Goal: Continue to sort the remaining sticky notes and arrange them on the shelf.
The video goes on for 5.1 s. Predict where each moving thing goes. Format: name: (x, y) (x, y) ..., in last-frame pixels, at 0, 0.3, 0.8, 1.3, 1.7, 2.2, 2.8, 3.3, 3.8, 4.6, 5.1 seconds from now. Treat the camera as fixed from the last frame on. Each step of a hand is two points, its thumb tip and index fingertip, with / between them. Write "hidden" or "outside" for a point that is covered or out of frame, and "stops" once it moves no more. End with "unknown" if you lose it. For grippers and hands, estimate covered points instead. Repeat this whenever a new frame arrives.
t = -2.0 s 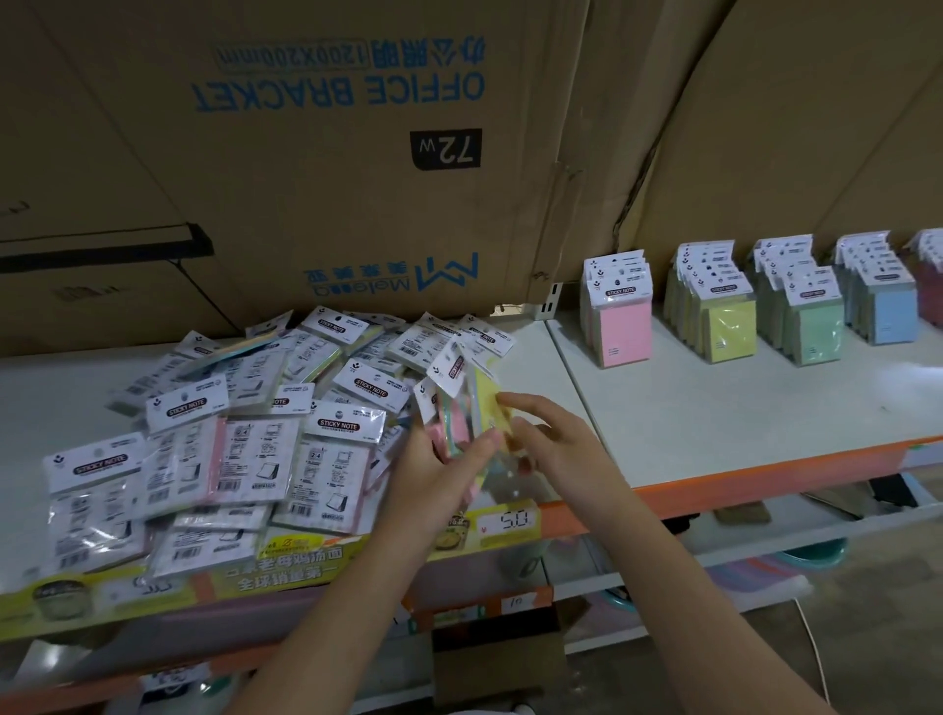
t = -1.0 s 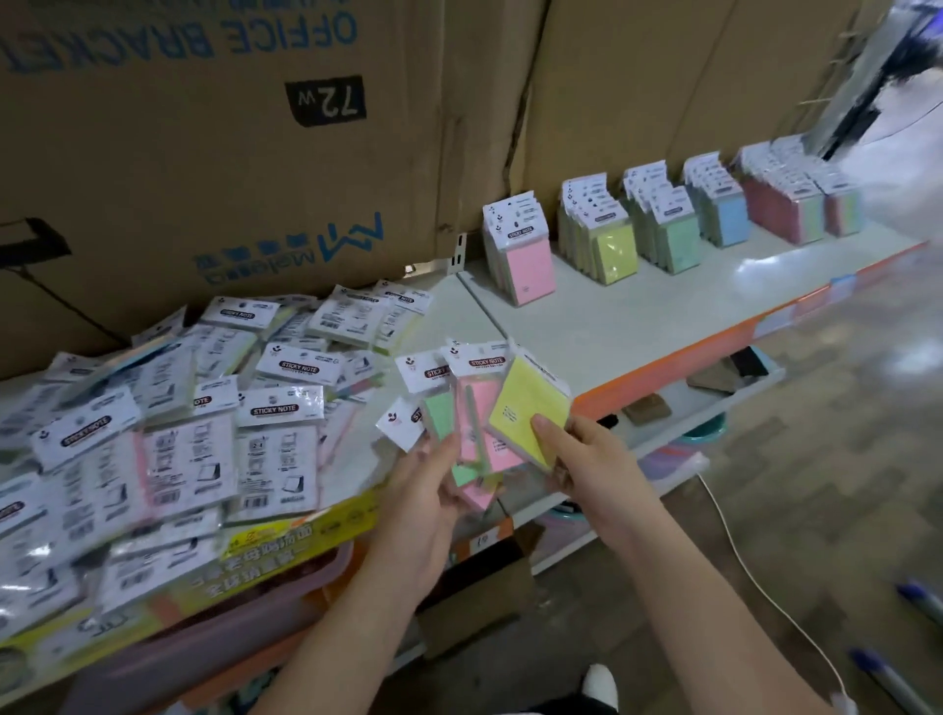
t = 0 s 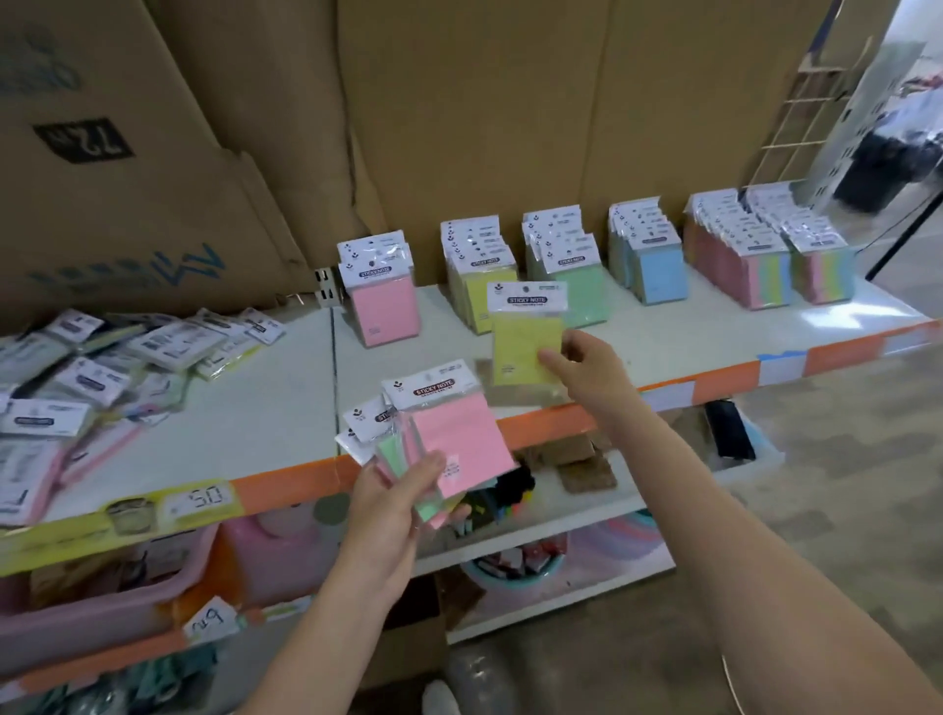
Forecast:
yellow sticky note pack: (526, 339) (507, 300) (494, 295) stops
pink sticky note pack: (457, 433) (439, 394) (439, 369) (450, 334) (391, 301) (385, 311) stops
striped sticky note pack: (411, 439) (392, 397) (400, 378) (404, 365) (367, 383) (385, 386) (651, 355) (823, 301) (772, 286) stops
green sticky note pack: (396, 457) (383, 418) (389, 397) (362, 388) (321, 404) (341, 407) (598, 365) (764, 345) (757, 341) (658, 304) (572, 299)
striped sticky note pack: (395, 478) (386, 438) (388, 418) (365, 410) (326, 427) (344, 430) (569, 381) (715, 356) (711, 354) (620, 362) (587, 365)
left hand: (448, 460)/(437, 434) (427, 419)/(416, 398) (432, 391)/(415, 367) (390, 378)/(386, 369) (348, 395)/(342, 381) (366, 402)/(356, 383) (609, 364)/(601, 348) (774, 349)/(755, 331) (772, 345)/(752, 328) (640, 345)/(631, 329) (601, 376)/(589, 327)
right hand: (540, 353)/(552, 365) (517, 316)/(533, 302) (487, 321)/(485, 330) (463, 338)/(463, 349) (404, 310)/(412, 309) (417, 316)/(426, 315) (656, 346)/(650, 351) (827, 298)/(828, 300) (768, 310)/(792, 273) (682, 307)/(684, 297) (594, 302)/(603, 288)

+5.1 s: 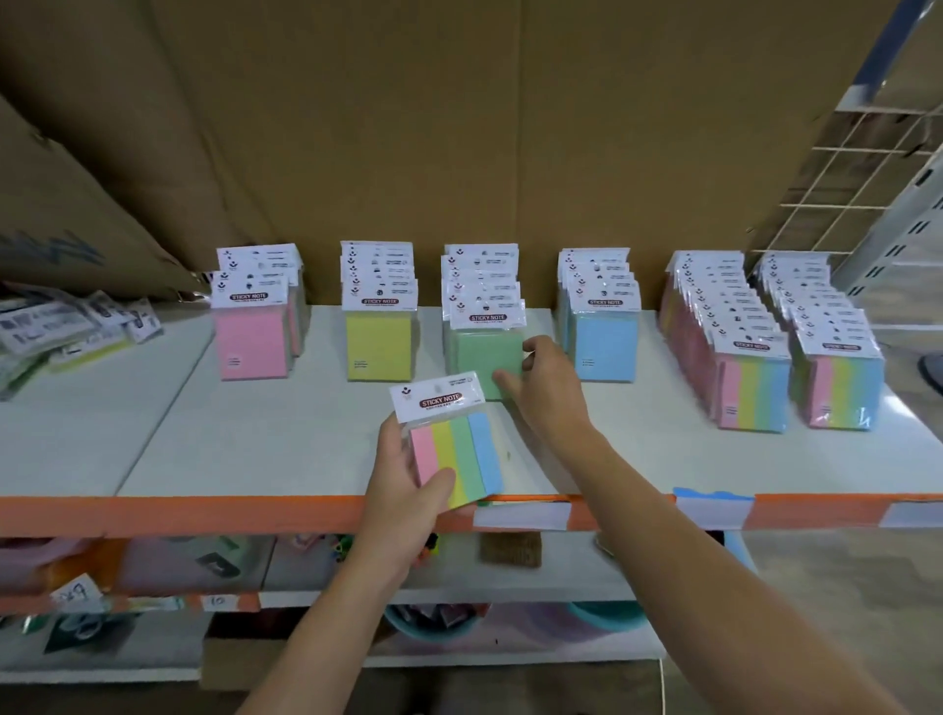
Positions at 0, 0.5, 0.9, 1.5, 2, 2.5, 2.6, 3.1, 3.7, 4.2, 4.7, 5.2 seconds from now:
striped sticky note pack: (452, 448) (657, 439) (772, 401) (750, 393) stops
left hand: (447, 472)/(434, 411) (632, 455)/(621, 393) (691, 465)/(724, 464) (677, 485)/(703, 491) outside outside outside outside outside outside outside outside
right hand: (499, 368)/(520, 351) (662, 450)/(673, 444) (768, 418)/(779, 399) (792, 432)/(785, 419) (569, 534)/(579, 564) (113, 671)/outside (35, 659)/(14, 713) outside outside outside outside outside

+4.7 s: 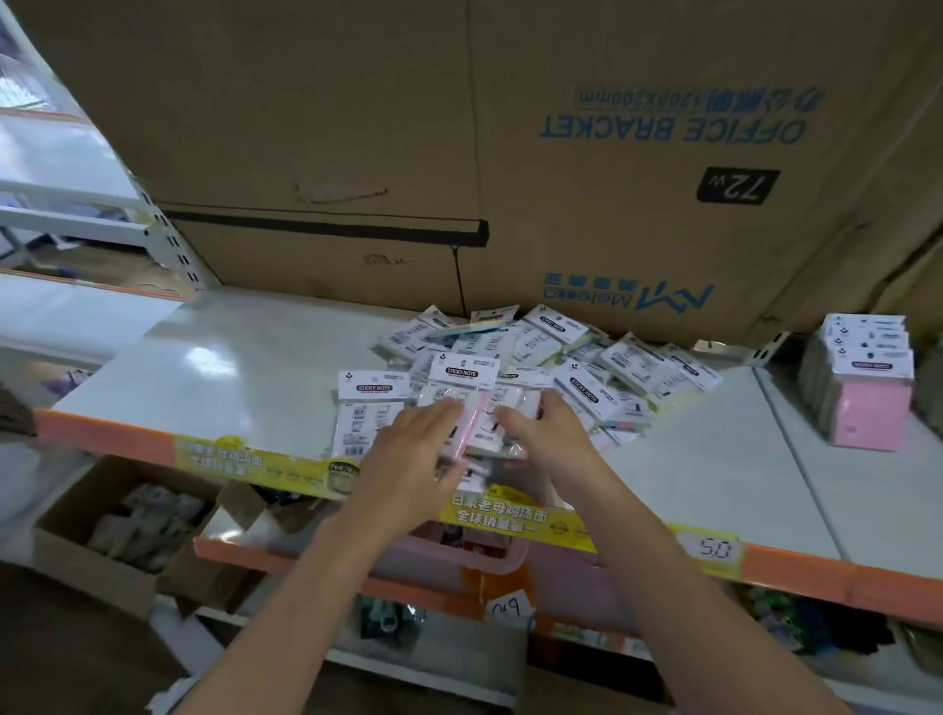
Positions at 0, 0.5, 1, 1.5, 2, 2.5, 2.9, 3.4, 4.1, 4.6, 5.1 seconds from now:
pink, green, blue and yellow striped pack: (516, 417) (520, 419) (564, 399) (598, 393) (628, 409) (596, 443) (711, 499) outside outside outside outside
pale yellow sticky note pack: (498, 413) hidden hidden hidden hidden (564, 436) (649, 495) outside outside outside outside
striped sticky note pack: (454, 402) (477, 406) (528, 397) (568, 385) (562, 406) (555, 435) (627, 486) outside outside outside outside
yellow sticky note pack: hidden hidden hidden hidden hidden (539, 436) (603, 485) outside outside outside outside
striped sticky note pack: hidden hidden hidden hidden hidden (524, 442) (587, 491) outside outside outside outside
left hand: (468, 463)/(462, 402) (501, 462)/(491, 420) (401, 423)/(350, 386) (516, 361)/(466, 323) (584, 417)/(546, 361) (590, 464)/(593, 427) (650, 513)/(666, 497) outside outside outside outside
right hand: (494, 406)/(509, 401) (491, 389)/(508, 398) (544, 399)/(557, 390) (581, 387)/(596, 379) (596, 402)/(604, 390) (600, 452)/(610, 416) (713, 506)/(714, 499) outside outside outside outside

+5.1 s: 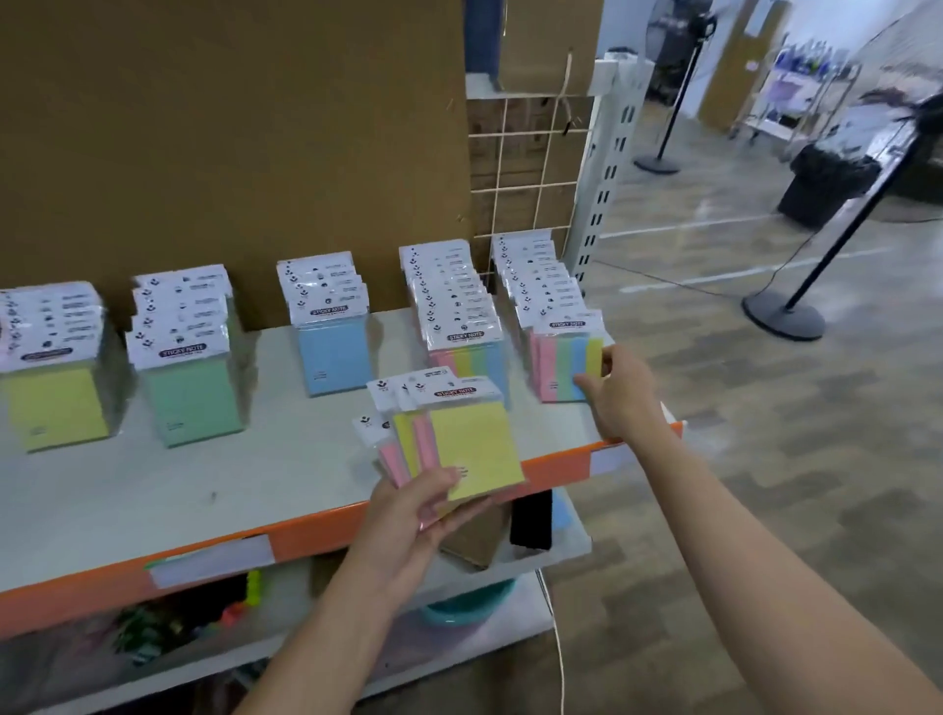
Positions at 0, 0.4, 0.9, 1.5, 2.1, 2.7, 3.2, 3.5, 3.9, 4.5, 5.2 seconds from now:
pale yellow sticky note pack: (473, 439) (485, 439) (350, 441) (52, 416) (47, 408) (47, 408) (47, 408) (47, 408) (47, 408) hidden hidden
striped sticky note pack: (426, 439) (436, 446) (289, 480) outside outside (273, 486) (471, 384) (469, 379) stops
yellow sticky note pack: (407, 441) (418, 451) (240, 485) outside outside (166, 510) (319, 487) (328, 493) (258, 497) (36, 427) (33, 426)
striped sticky note pack: (392, 458) (411, 471) (211, 517) outside outside (101, 557) (242, 524) (256, 535) (169, 544) outside (91, 540)
left hand: (467, 480)/(459, 448) (479, 479)/(471, 449) (271, 500)/(288, 466) outside outside (166, 535)/(199, 498) (305, 520)/(312, 490) (315, 522)/(324, 496) (240, 533)/(253, 494) outside (131, 551)/(110, 506)
right hand: (576, 376)/(592, 363) (546, 393)/(543, 394) (360, 449)/(367, 444) (80, 426)/(88, 420) (35, 432)/(83, 414) (291, 495)/(299, 490) (464, 405)/(499, 378) (455, 409)/(512, 367) (302, 505)/(298, 507) (62, 447)/(90, 443) (142, 539)/(154, 533)

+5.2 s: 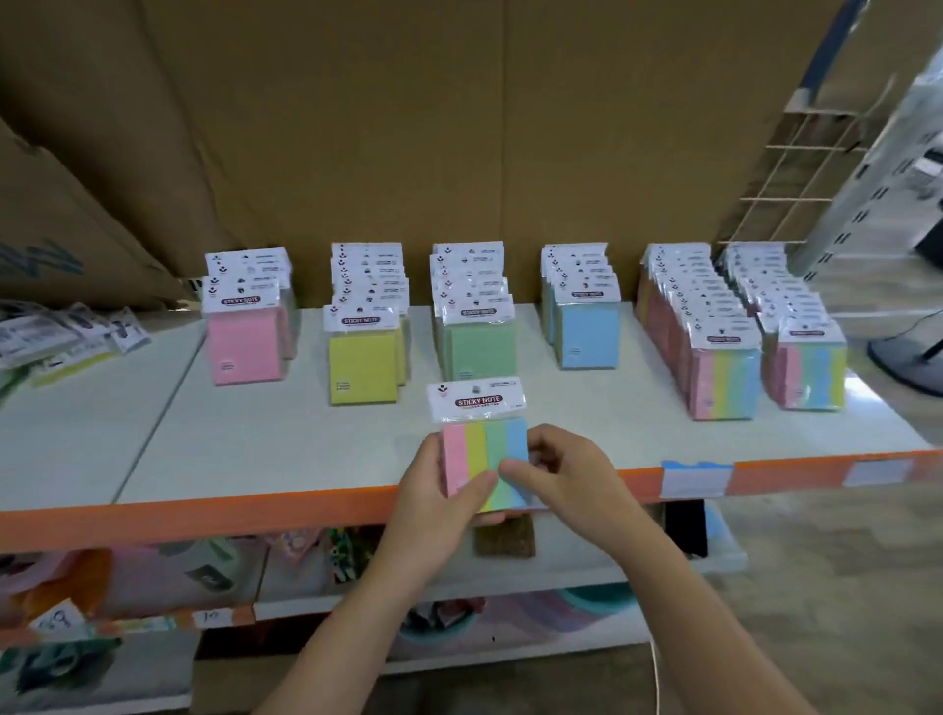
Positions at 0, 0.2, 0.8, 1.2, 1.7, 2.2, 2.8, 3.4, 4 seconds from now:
striped sticky note pack: (485, 454) (613, 427) (730, 382) stops
green, pink, blue and yellow striped pack: hidden hidden hidden hidden hidden hidden hidden outside (82, 383)
bunch of assorted sticky note packs: hidden hidden hidden hidden hidden outside outside outside (75, 368)
left hand: (491, 471)/(482, 431) (571, 463)/(578, 465) (634, 462)/(647, 475) (585, 485)/(606, 497) outside outside outside outside (13, 350)/(18, 315)
right hand: (498, 463)/(504, 460) (628, 438)/(649, 452) (721, 403)/(760, 380) (731, 422)/(733, 421) (418, 550)/(417, 578) outside outside outside (78, 385)/(101, 385)

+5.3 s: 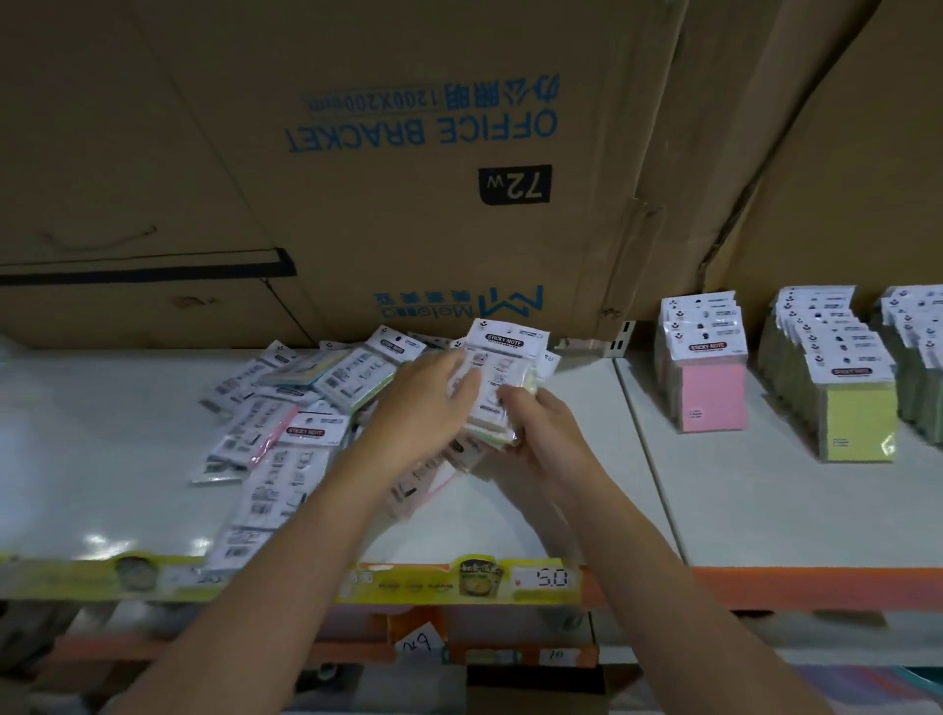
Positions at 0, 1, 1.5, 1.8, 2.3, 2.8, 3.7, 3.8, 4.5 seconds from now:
green, pink, blue and yellow striped pack: (497, 398) (513, 484) (755, 678) outside outside outside outside outside outside
bunch of assorted sticky note packs: (494, 379) (488, 475) (663, 628) outside outside outside outside outside outside
left hand: (478, 364)/(469, 345) (533, 532)/(508, 428) (693, 661)/(720, 626) outside outside outside outside outside outside
right hand: (498, 393)/(486, 390) (563, 483)/(523, 471) (758, 686)/(737, 645) outside outside outside outside outside outside

